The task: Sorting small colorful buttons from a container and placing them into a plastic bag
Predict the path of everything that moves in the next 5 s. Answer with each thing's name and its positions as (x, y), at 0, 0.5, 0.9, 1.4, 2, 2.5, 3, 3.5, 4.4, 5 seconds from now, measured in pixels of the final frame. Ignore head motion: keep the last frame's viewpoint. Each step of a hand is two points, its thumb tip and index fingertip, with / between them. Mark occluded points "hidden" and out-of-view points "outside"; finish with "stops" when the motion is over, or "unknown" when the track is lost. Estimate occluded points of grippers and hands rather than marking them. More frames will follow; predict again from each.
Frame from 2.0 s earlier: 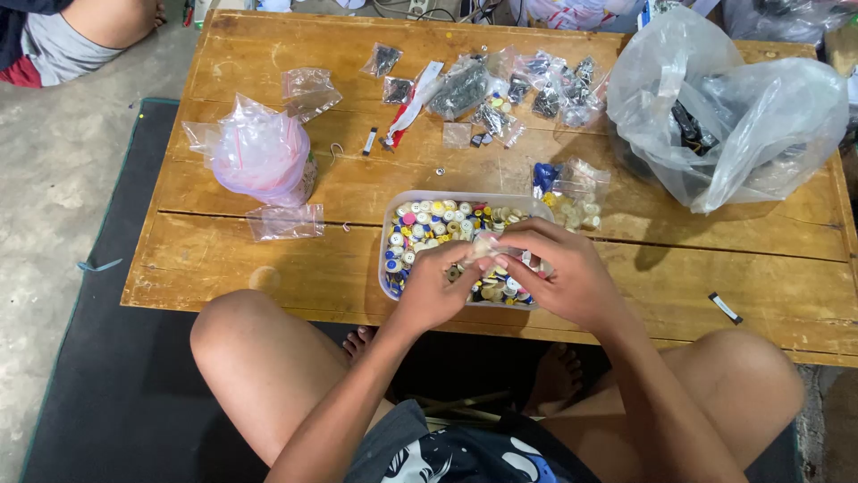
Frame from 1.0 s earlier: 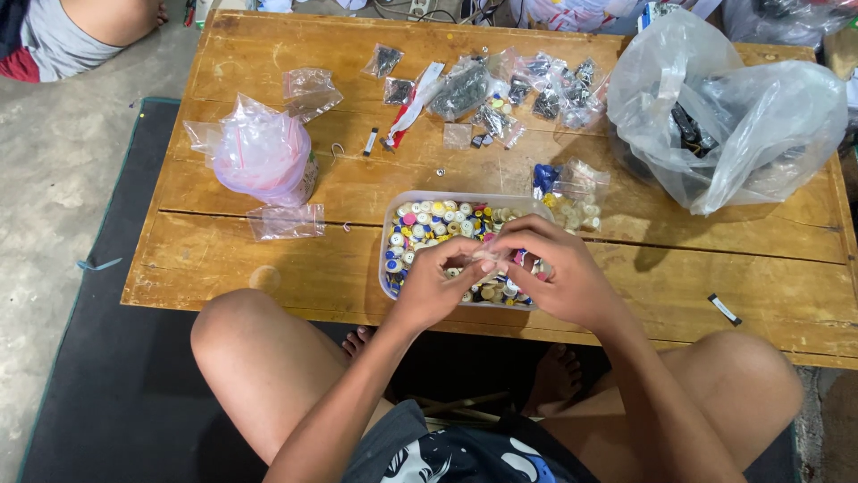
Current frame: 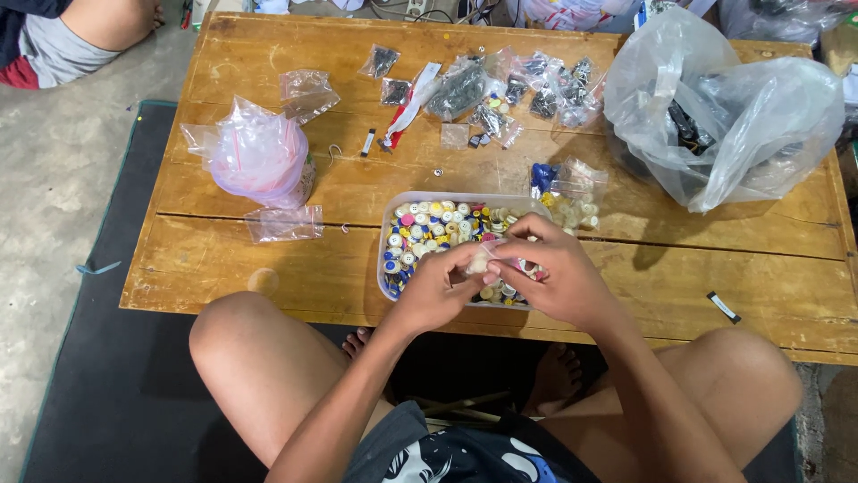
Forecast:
small zip bag of cream buttons: (481, 262) (480, 258) (480, 263) (485, 268) (522, 235) (579, 225) (580, 220) (587, 235) stops
small clear zip bag: (286, 223) (286, 223) (286, 223) (286, 223) (286, 223) (286, 223) (296, 215) (475, 223) (481, 253) (487, 262)
left hand: (490, 278)/(502, 256) (490, 270)/(495, 265) (500, 275)/(496, 269) (500, 279)/(500, 272) (494, 281)/(493, 240) (335, 233)/(327, 218) (321, 229)/(320, 210) (466, 245)/(476, 240) (483, 267)/(484, 252) (480, 268)/(490, 260)
right hand: (500, 264)/(486, 255) (498, 254)/(487, 237) (497, 249)/(492, 240) (496, 248)/(489, 248) (553, 212)/(549, 202) (589, 220)/(581, 212) (567, 220)/(561, 193) (477, 254)/(470, 236) (487, 266)/(474, 241) (493, 265)/(485, 265)

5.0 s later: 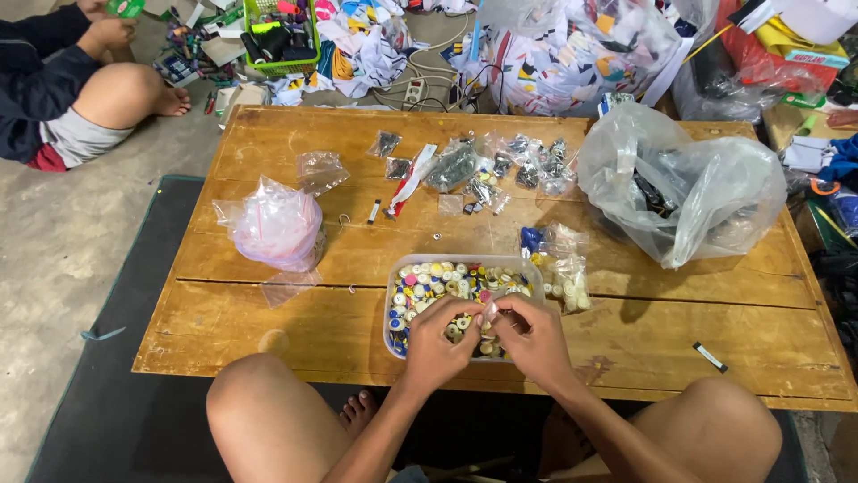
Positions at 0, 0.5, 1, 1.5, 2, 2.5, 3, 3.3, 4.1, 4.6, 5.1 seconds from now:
small clear zip bag: (485, 310) (476, 310) (473, 309) (478, 303) (489, 323) (489, 323) (493, 328) (504, 338) (487, 329) (433, 298) (452, 294)
left hand: (479, 318)/(488, 310) (460, 313)/(475, 303) (445, 300)/(454, 290) (448, 293)/(453, 283) (491, 345)/(501, 302) (491, 347)/(492, 301) (495, 350)/(498, 309) (503, 356)/(510, 318) (488, 342)/(492, 312) (452, 298)/(439, 265) (465, 305)/(453, 269)
right hand: (491, 315)/(484, 315) (481, 323)/(478, 304) (488, 325)/(484, 308) (501, 307)/(494, 300) (492, 321)/(492, 318) (499, 327)/(495, 323) (491, 326)/(491, 325) (494, 336)/(497, 327) (492, 318)/(488, 323) (498, 307)/(493, 294) (487, 310)/(479, 298)

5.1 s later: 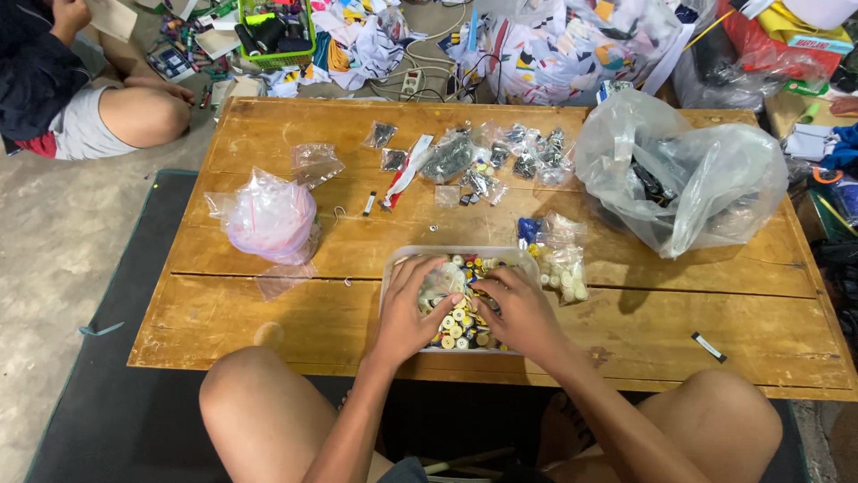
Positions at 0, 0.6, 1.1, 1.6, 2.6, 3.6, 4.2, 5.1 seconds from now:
small clear zip bag: (441, 284) (450, 288) (459, 297) (452, 285) (440, 286) (461, 292) (452, 285) (461, 297)
left hand: (458, 296)/(445, 260) (464, 308)/(459, 268) (470, 317)/(469, 280) (465, 305)/(450, 266) (463, 296)/(438, 256) (469, 311)/(461, 272) (463, 302)/(452, 274) (470, 313)/(460, 277)
right hand: (482, 302)/(474, 290) (487, 291)/(476, 285) (479, 301)/(468, 293) (491, 284)/(478, 280) (497, 278)/(488, 272) (479, 289)/(469, 279) (487, 290)/(476, 281) (481, 289)/(477, 277)

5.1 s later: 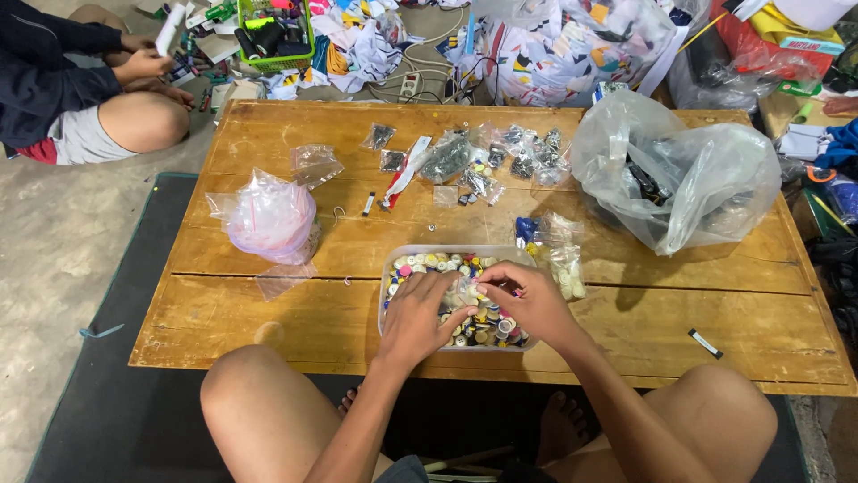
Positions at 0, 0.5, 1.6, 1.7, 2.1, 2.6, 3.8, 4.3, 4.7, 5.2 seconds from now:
small clear zip bag: (461, 295) (442, 287) (451, 289) (452, 293) (459, 298) (452, 292) (455, 290) (460, 292) (461, 299) (445, 285)
left hand: (470, 310)/(460, 275) (459, 294)/(447, 272) (468, 304)/(455, 271) (471, 308)/(457, 273) (473, 312)/(462, 275) (467, 305)/(452, 278) (472, 306)/(453, 276) (468, 307)/(458, 277) (473, 317)/(465, 281) (463, 299)/(440, 270)
right hand: (481, 287)/(476, 275) (500, 282)/(490, 274) (497, 287)/(485, 280) (495, 283)/(484, 273) (487, 287)/(475, 279) (488, 304)/(482, 299) (487, 299)/(475, 288) (489, 282)/(482, 276) (478, 291)/(475, 285) (500, 288)/(487, 279)

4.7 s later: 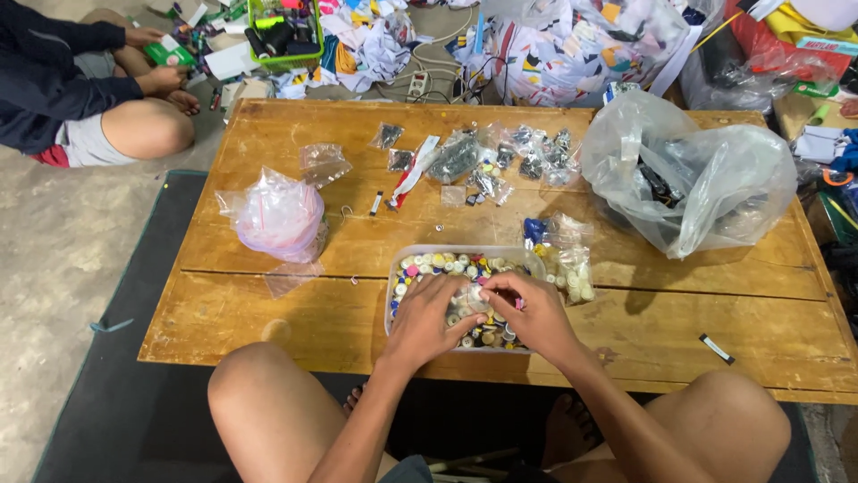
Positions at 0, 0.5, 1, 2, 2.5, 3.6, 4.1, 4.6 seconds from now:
small clear zip bag: (468, 301) (452, 286) (456, 291) (456, 285) (458, 288) (465, 299) (474, 293) (477, 297)
left hand: (480, 319)/(473, 282) (471, 300)/(447, 271) (474, 307)/(454, 275) (468, 302)/(458, 280) (471, 299)/(461, 278) (477, 323)/(471, 279) (464, 313)/(472, 290) (479, 316)/(482, 297)
right hand: (485, 293)/(483, 286) (508, 289)/(495, 280) (503, 289)/(494, 286) (505, 294)/(495, 287) (500, 296)/(496, 296) (488, 303)/(476, 295) (499, 286)/(487, 282) (499, 294)/(489, 288)

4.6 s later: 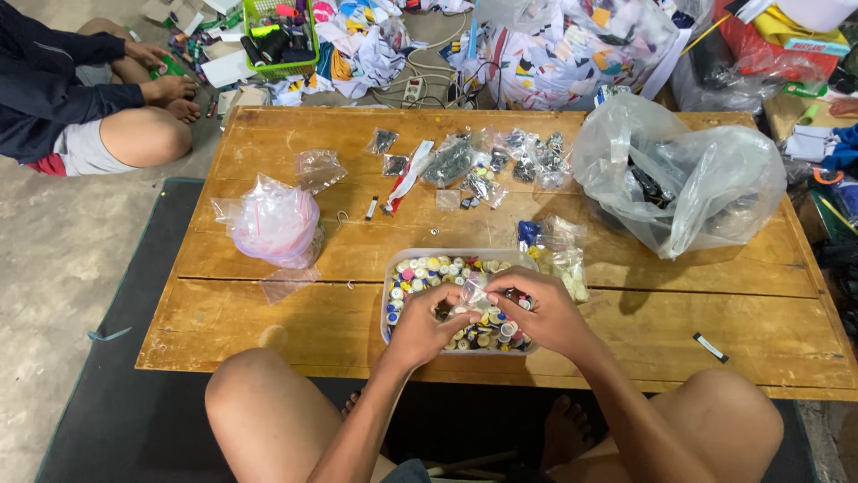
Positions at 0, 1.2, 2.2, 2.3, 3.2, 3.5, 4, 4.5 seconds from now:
small clear zip bag: (471, 298) (458, 298) (463, 297) (456, 295) (441, 292) (452, 298) (463, 306) (426, 287)
left hand: (473, 317)/(476, 298) (482, 316)/(461, 263) (483, 313)/(467, 275) (479, 308)/(462, 274) (467, 298)/(452, 270) (470, 315)/(463, 277) (473, 318)/(473, 284) (444, 281)/(438, 264)
right hand: (492, 295)/(482, 289) (502, 312)/(468, 293) (511, 310)/(474, 287) (517, 306)/(484, 289) (481, 318)/(478, 313) (497, 304)/(486, 294) (502, 304)/(477, 295) (490, 292)/(470, 278)

